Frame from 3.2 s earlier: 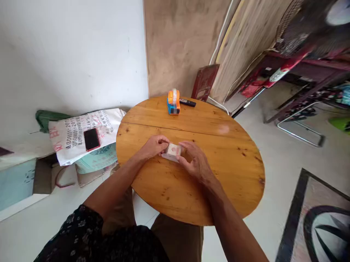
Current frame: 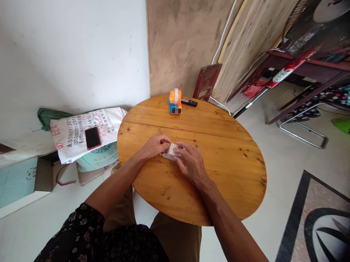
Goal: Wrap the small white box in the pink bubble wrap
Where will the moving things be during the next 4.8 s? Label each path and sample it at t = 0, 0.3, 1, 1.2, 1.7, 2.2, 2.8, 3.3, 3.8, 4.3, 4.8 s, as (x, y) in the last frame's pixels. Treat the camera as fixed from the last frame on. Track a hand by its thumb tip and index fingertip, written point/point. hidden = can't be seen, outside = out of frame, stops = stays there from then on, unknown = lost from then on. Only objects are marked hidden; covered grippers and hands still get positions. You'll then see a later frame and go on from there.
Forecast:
small white box with red logo: (173, 151) (173, 151) (173, 151) (173, 151) (174, 152) (173, 151) (175, 152) (175, 153) (177, 154) (176, 158) (172, 161)
pink bubble wrap sheet: (172, 152) (172, 152) (171, 152) (172, 152) (173, 153) (172, 153) (174, 153) (174, 154) (179, 153) (179, 154) (176, 155)
left hand: (169, 146)/(171, 144) (168, 145)/(171, 144) (168, 145)/(171, 144) (168, 145)/(171, 144) (168, 145)/(170, 144) (169, 145)/(171, 145) (170, 146)/(171, 145) (172, 147)/(174, 142) (176, 155)/(179, 139) (179, 155)/(181, 147) (177, 150)/(180, 143)
right hand: (176, 156)/(172, 151) (177, 155)/(175, 149) (176, 155)/(175, 148) (176, 154)/(174, 150) (179, 153)/(180, 144) (178, 152)/(176, 149) (179, 153)/(178, 151) (182, 149)/(180, 150) (190, 135)/(189, 139) (194, 132)/(192, 135) (201, 132)/(202, 131)

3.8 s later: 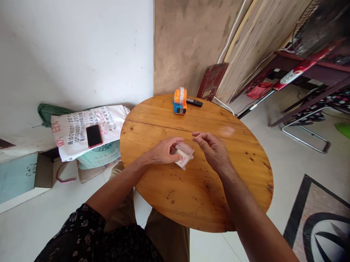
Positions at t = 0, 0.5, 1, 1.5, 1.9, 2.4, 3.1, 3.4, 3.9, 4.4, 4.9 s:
small white box with red logo: (182, 157) (182, 161) (178, 164) (176, 164) (171, 168) (176, 161) stops
pink bubble wrap sheet: (184, 155) (184, 157) (181, 157) (178, 159) (175, 159) (182, 150) (183, 153) (183, 153) (182, 153) (182, 154) (182, 152)
left hand: (181, 158)/(184, 141) (184, 158)/(186, 150) (182, 153)/(184, 145) (179, 151)/(186, 141) (176, 145)/(182, 138) (171, 138)/(174, 132) (174, 141)/(179, 133) (176, 144)/(179, 136) (171, 141)/(173, 137) (179, 143)/(180, 141) (171, 134)/(169, 141)
right hand: (197, 137)/(195, 141) (200, 134)/(198, 137) (209, 134)/(208, 133) (186, 145)/(186, 146) (191, 143)/(190, 147) (205, 137)/(206, 140) (196, 137)/(191, 137) (192, 141)/(191, 142) (192, 144)/(188, 145) (192, 144)/(185, 144) (197, 139)/(193, 141)

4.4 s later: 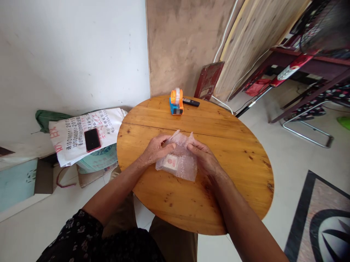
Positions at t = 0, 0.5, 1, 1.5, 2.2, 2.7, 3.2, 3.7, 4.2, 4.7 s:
pink bubble wrap sheet: (178, 156) (179, 153) (180, 150) (180, 149) (178, 150) (173, 159) (176, 160) (175, 157) (186, 152) (184, 157)
left hand: (175, 145)/(176, 142) (167, 135)/(165, 143) (160, 131)/(160, 138) (162, 131)/(161, 138) (160, 129)/(161, 134) (160, 129)/(159, 134) (163, 138)/(162, 139) (162, 142)/(162, 144) (168, 136)/(169, 130) (176, 150)/(182, 133)
right hand: (188, 145)/(181, 145) (193, 140)/(190, 141) (196, 139)/(194, 142) (203, 138)/(205, 131) (181, 153)/(180, 155) (184, 203)/(175, 204) (186, 149)/(188, 151) (192, 145)/(195, 132) (203, 138)/(207, 129) (205, 143)/(210, 132)

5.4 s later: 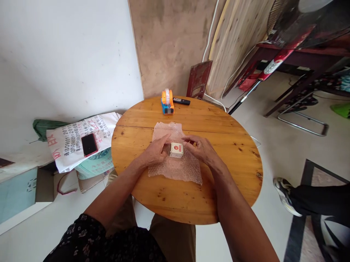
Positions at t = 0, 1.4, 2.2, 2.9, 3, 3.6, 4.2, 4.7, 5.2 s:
small white box with red logo: (177, 150) (219, 147) (219, 147) (219, 147) (219, 147) (218, 150) (216, 154) (176, 147) (174, 149)
left hand: (162, 154)/(171, 133) (172, 161)/(175, 136) (168, 155)/(171, 153) (172, 163)/(174, 149) (171, 163)/(174, 149) (172, 162)/(174, 149) (172, 162)/(174, 149) (166, 150)/(169, 132) (164, 150)/(170, 134)
right hand: (184, 143)/(180, 140) (184, 153)/(176, 148) (186, 142)/(185, 140) (188, 141)/(186, 136) (188, 141)/(186, 136) (207, 147)/(207, 137) (213, 158)/(215, 145) (178, 153)/(174, 139) (177, 156)/(175, 139)

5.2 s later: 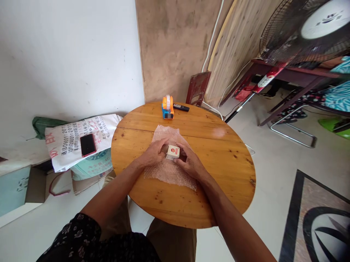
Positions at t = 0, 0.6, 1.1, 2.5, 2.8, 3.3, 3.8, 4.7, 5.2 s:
small white box with red logo: (173, 153) (174, 154) (174, 154) (175, 154) (175, 154) (175, 154) (176, 156) (171, 158) (168, 159)
pink bubble wrap sheet: (171, 158) (171, 158) (171, 158) (171, 158) (174, 157) (178, 147) (177, 150) (174, 149) (170, 150)
left hand: (162, 153)/(169, 138) (161, 154)/(171, 140) (161, 154)/(171, 140) (165, 179)/(167, 170) (163, 178)/(165, 176) (170, 149)/(169, 149) (173, 154)/(171, 152) (165, 154)/(163, 153) (154, 156)/(150, 153)
right hand: (175, 159)/(174, 143) (177, 160)/(173, 144) (176, 160)/(174, 145) (189, 142)/(189, 134) (189, 142)/(188, 136) (200, 140)/(190, 138) (182, 158)/(180, 151) (173, 161)/(172, 157) (172, 161)/(168, 156)

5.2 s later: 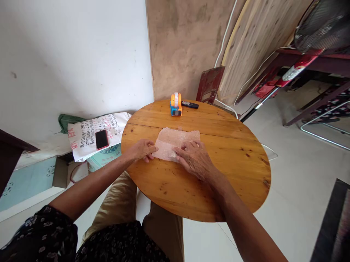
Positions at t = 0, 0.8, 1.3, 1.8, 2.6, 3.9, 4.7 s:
small white box with red logo: (174, 154) (174, 155) (182, 154) (182, 154) (180, 155) (177, 150) (178, 149)
pink bubble wrap sheet: (176, 144) (184, 144) (187, 148) (187, 148) (184, 147) (180, 145) (180, 144)
left hand: (160, 150)/(157, 148) (173, 148)/(171, 148) (176, 155)/(177, 156) (178, 152)/(180, 152) (179, 153)/(180, 153) (176, 154)/(181, 148) (177, 154)/(181, 154)
right hand: (178, 156)/(174, 152) (177, 156)/(176, 153) (196, 156)/(199, 145) (193, 154)/(199, 148) (188, 147)/(189, 143) (187, 148)/(183, 142) (179, 135)/(183, 136)

